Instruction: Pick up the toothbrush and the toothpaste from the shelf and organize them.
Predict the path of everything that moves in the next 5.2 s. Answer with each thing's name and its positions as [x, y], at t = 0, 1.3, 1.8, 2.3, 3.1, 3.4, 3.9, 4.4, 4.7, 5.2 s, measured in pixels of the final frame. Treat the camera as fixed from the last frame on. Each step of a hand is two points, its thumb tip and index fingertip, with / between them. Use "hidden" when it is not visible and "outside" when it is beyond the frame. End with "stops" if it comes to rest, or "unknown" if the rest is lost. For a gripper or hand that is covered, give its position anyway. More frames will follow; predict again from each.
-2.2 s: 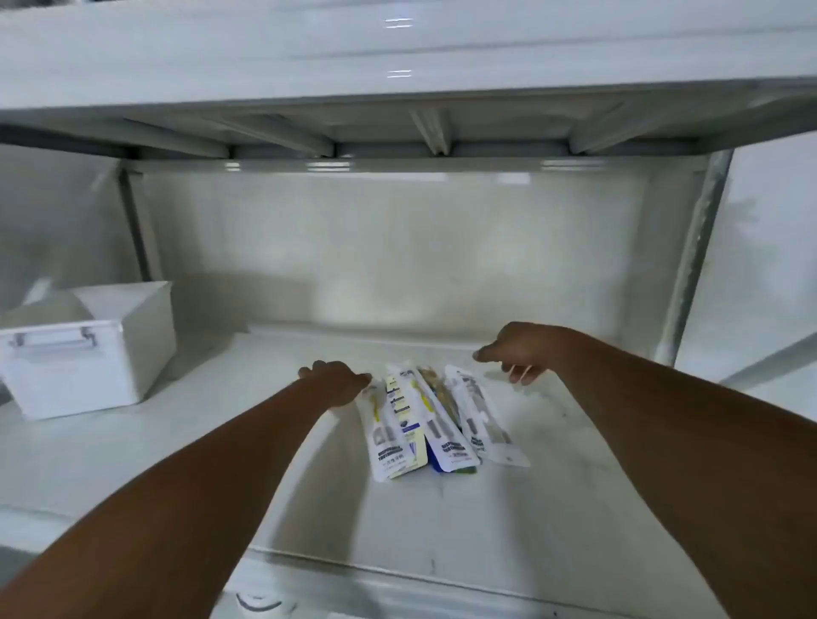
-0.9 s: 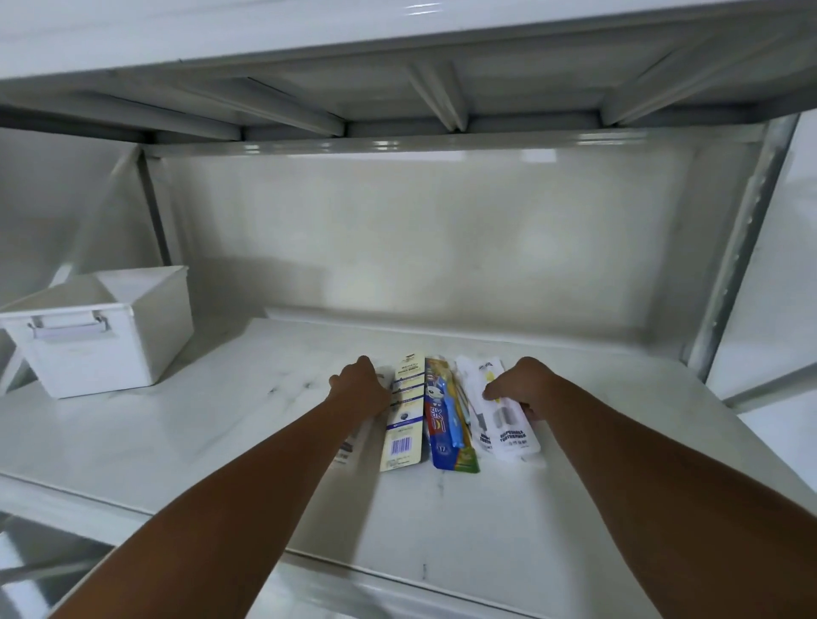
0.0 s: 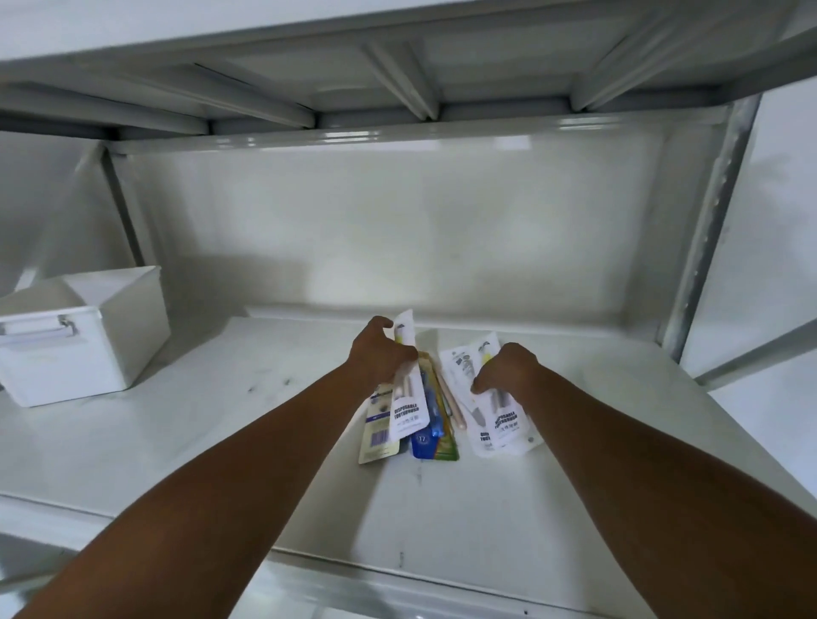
white toothbrush packet: [499, 398] [621, 413] stops
white toothbrush packet: [406, 376] [486, 421] [477, 406] [604, 398] [586, 391] stops
white toothbrush packet: [468, 394] [659, 440] stops
blue cartoon toothbrush pack: [434, 415] [434, 415] [434, 415] [434, 415] [421, 404] [418, 369] [372, 363] [324, 391] [325, 395] [304, 392]
blue cartoon toothbrush pack: [379, 424] [379, 424] [379, 424] [387, 415] [357, 399] [376, 381] [357, 393] [318, 415] [319, 414] [302, 420]
lavender toothbrush pack: hidden hidden hidden hidden [389, 425] [389, 425] [389, 425] [389, 425] [384, 428] [337, 397]
cream and pale blue toothbrush pair: hidden hidden hidden hidden hidden hidden [438, 407] [432, 415] [431, 405] [431, 387]
left hand: [417, 354]/[397, 327] [512, 367]/[511, 360] [451, 388]/[454, 383] [417, 363]/[375, 349] [380, 349]/[368, 375] [381, 338]/[389, 353] [385, 336]/[388, 340] [349, 364]/[346, 366] [348, 368]/[345, 371] [334, 363]/[335, 368]
right hand: [472, 383]/[491, 373] [571, 365]/[579, 368] [466, 395]/[474, 387] [596, 395]/[609, 393] [408, 394]/[427, 390] [420, 358]/[423, 362] [383, 348]/[397, 361] [412, 394]/[417, 391] [372, 404]/[396, 385] [371, 387]/[376, 395]

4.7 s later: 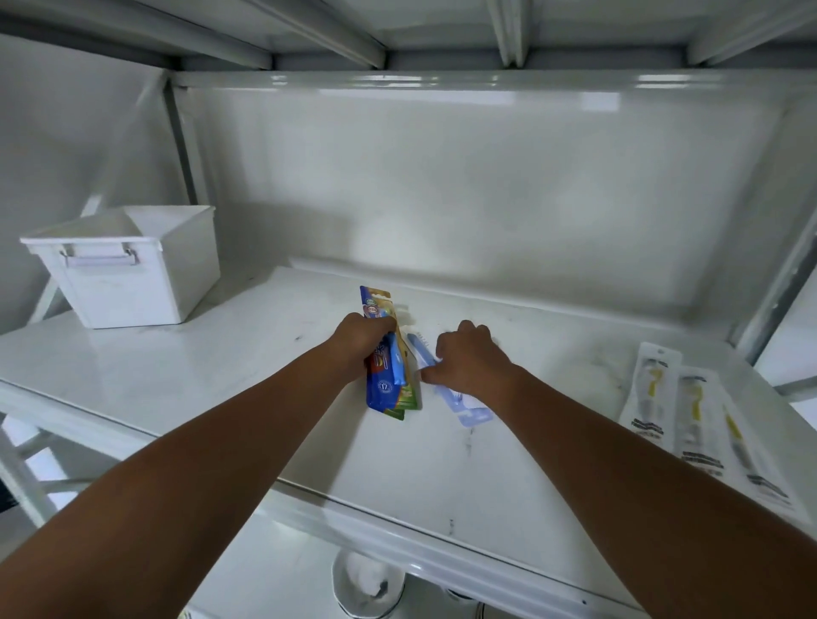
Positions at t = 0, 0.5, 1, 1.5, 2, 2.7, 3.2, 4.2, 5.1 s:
white printed toothbrush packet: hidden hidden hidden [534, 347] [534, 347] [534, 347] [486, 374] [750, 421] [763, 412]
blue cartoon toothbrush pack: [393, 351] [374, 345] [365, 342] [500, 321] [608, 358] [599, 362] stops
blue cartoon toothbrush pack: [380, 370] [361, 373] [358, 377] [482, 316] [615, 378] [594, 363] stops
lavender toothbrush pack: [453, 393] [393, 355] [413, 385] [541, 353] [650, 393] stops
cream and pale blue toothbrush pair: [489, 377] [494, 358] [494, 358] [494, 358] [494, 358] [494, 358] [494, 358] [494, 358] [470, 378]
left hand: [398, 329]/[394, 331] [385, 322]/[385, 326] [375, 319]/[374, 323] [498, 299]/[485, 302] [560, 349]/[557, 354] [470, 340]/[440, 325] [452, 352]/[428, 355] [505, 337]/[473, 320] [478, 361]/[455, 357]
right hand: [420, 367]/[444, 352] [420, 351]/[425, 359] [408, 354]/[415, 352] [490, 308]/[483, 316] [568, 361]/[573, 359] [516, 340]/[529, 346] [458, 360]/[481, 357] [714, 399]/[733, 408] [499, 373]/[503, 390]

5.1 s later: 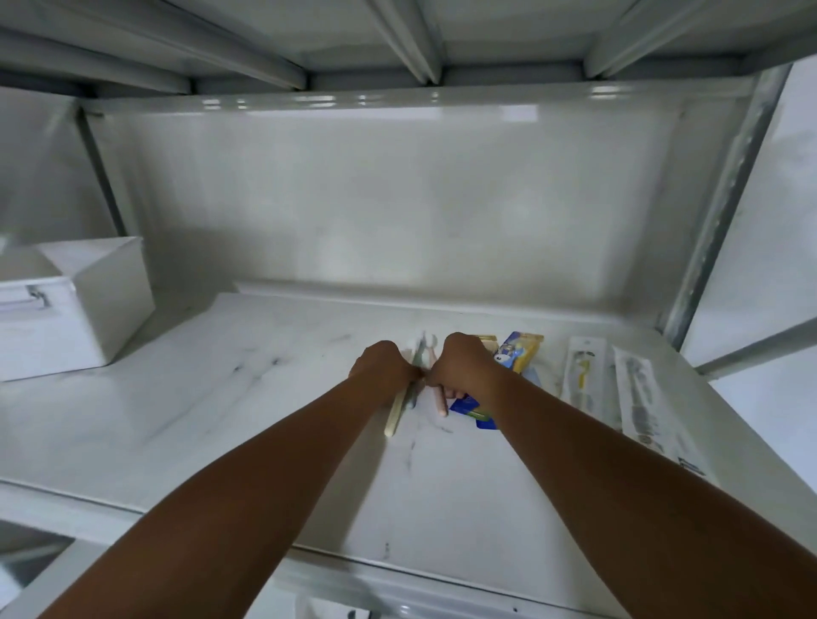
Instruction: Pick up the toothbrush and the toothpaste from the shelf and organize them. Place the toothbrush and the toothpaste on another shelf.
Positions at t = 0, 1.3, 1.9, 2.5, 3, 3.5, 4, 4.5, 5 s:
blue cartoon toothbrush pack: [506, 364] [493, 381] [498, 383] [472, 381] [463, 372] stops
blue cartoon toothbrush pack: [481, 389] [481, 389] [487, 380] [443, 396] stops
pink toothbrush: [438, 383] hidden [401, 360] [401, 360] [391, 393] [392, 396] [400, 377] [472, 343] [586, 354]
cream and pale blue toothbrush pair: [405, 393] [389, 361] [389, 361] [382, 373] [377, 383] [377, 384] [380, 358] [421, 321] [535, 325]
left hand: [422, 373]/[398, 372] [463, 351]/[443, 367] [479, 376]/[467, 383] [414, 345]/[396, 347] [384, 385]/[366, 387] [387, 385]/[373, 384] [380, 367]/[383, 369] [426, 328]/[427, 343] [540, 327]/[547, 345]
right hand: [441, 383]/[443, 400] [525, 351]/[539, 358] [509, 371]/[524, 369] [465, 342]/[474, 352] [392, 363]/[390, 366] [400, 378]/[396, 382] [402, 357]/[393, 363] [463, 316]/[461, 333] [577, 320]/[569, 340]

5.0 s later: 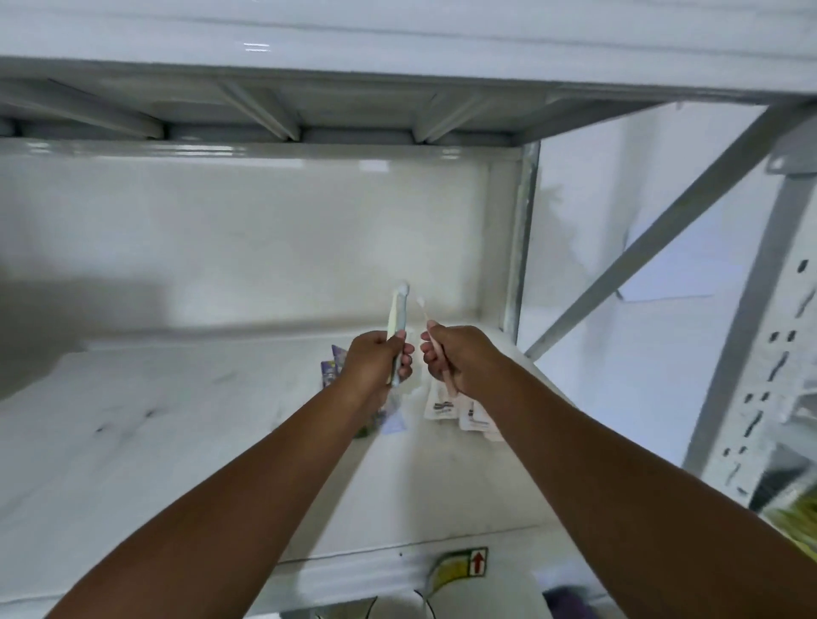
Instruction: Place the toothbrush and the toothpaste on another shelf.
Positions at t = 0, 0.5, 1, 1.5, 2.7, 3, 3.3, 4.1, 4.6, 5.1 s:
pink toothbrush: [438, 350] [523, 340] [559, 366] [705, 422] outside outside outside outside outside outside
cream and pale blue toothbrush pair: [397, 332] [484, 316] [522, 333] [637, 324] outside outside outside outside outside outside
left hand: [402, 334]/[409, 346] [488, 312]/[497, 328] [532, 329]/[537, 346] [660, 345]/[662, 376] outside outside outside outside outside outside
right hand: [429, 324]/[425, 341] [517, 317]/[515, 330] [562, 333]/[552, 354] [706, 365]/[684, 378] outside outside outside outside outside outside

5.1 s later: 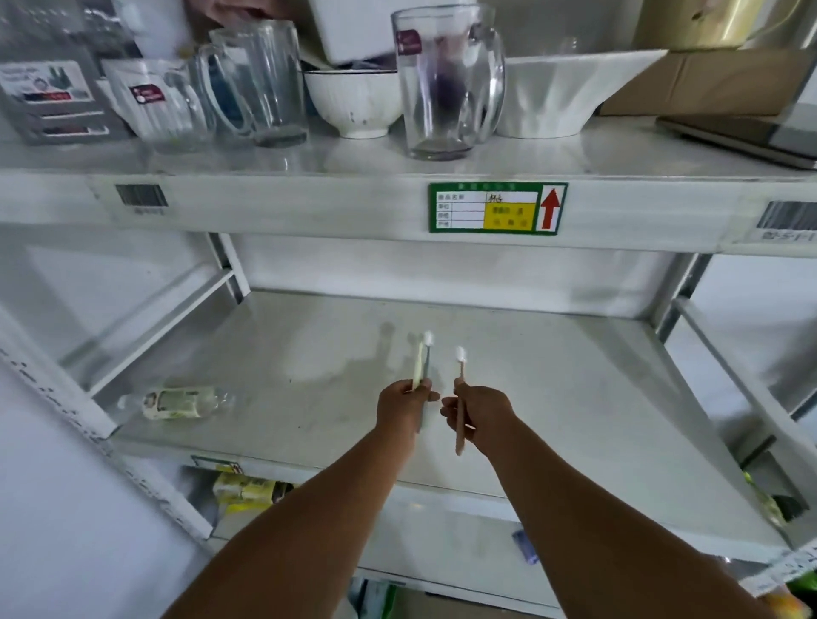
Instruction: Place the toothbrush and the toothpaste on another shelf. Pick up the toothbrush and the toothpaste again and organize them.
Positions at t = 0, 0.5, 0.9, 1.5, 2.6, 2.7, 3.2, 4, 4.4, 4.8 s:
pink toothbrush: [460, 401] [465, 402] [467, 399] [472, 392] [461, 420] hidden hidden hidden hidden hidden
cream and pale blue toothbrush pair: [421, 374] [436, 380] [452, 380] [462, 385] [443, 417] [443, 417] hidden hidden hidden hidden
left hand: [426, 379]/[432, 388] [448, 395]/[447, 410] [456, 394]/[452, 409] [464, 396]/[455, 403] [354, 362]/[351, 340] [313, 364]/[298, 347] outside unknown
right hand: [455, 384]/[450, 398] [463, 396]/[466, 406] [472, 399]/[476, 401] [482, 394]/[481, 395] [391, 338]/[409, 324] [348, 342]/[363, 327] [85, 467]/[94, 439] unknown

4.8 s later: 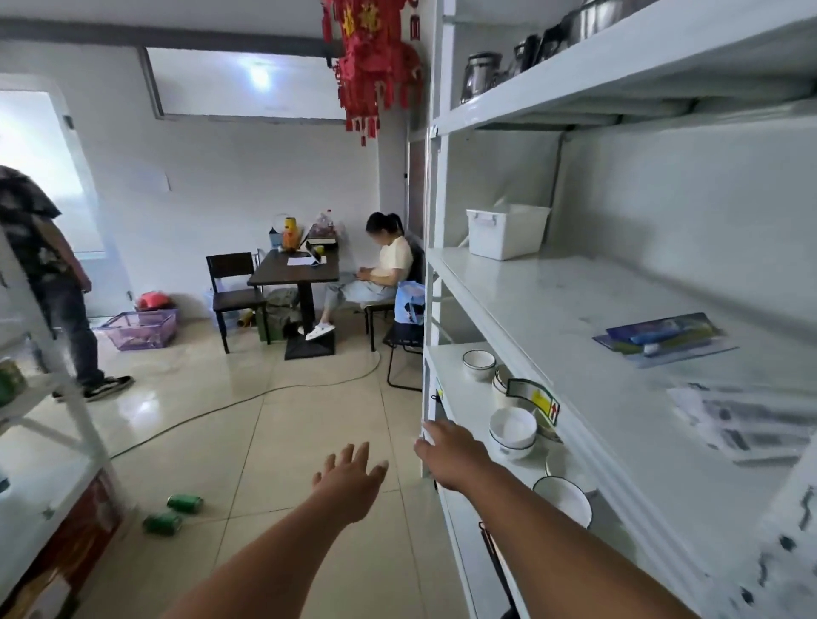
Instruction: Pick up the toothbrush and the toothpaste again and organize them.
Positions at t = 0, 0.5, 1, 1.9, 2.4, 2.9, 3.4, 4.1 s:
lavender toothbrush pack: [683, 351] [683, 351] [683, 351] [683, 351] [683, 351] [657, 368] [655, 360] [665, 346]
left hand: [383, 460]/[364, 439] [362, 396]/[346, 387] [349, 349]/[340, 345] [499, 266]/[499, 264] [626, 292]/[629, 300] [656, 332]/[654, 334] [656, 333]/[654, 328] [656, 325]/[663, 329]
right hand: [418, 434]/[426, 417] [389, 380]/[398, 373] [366, 332]/[375, 328] [525, 251]/[536, 256] [673, 313]/[705, 322] [667, 354]/[671, 350] [681, 338]/[672, 341] [671, 331]/[673, 337]

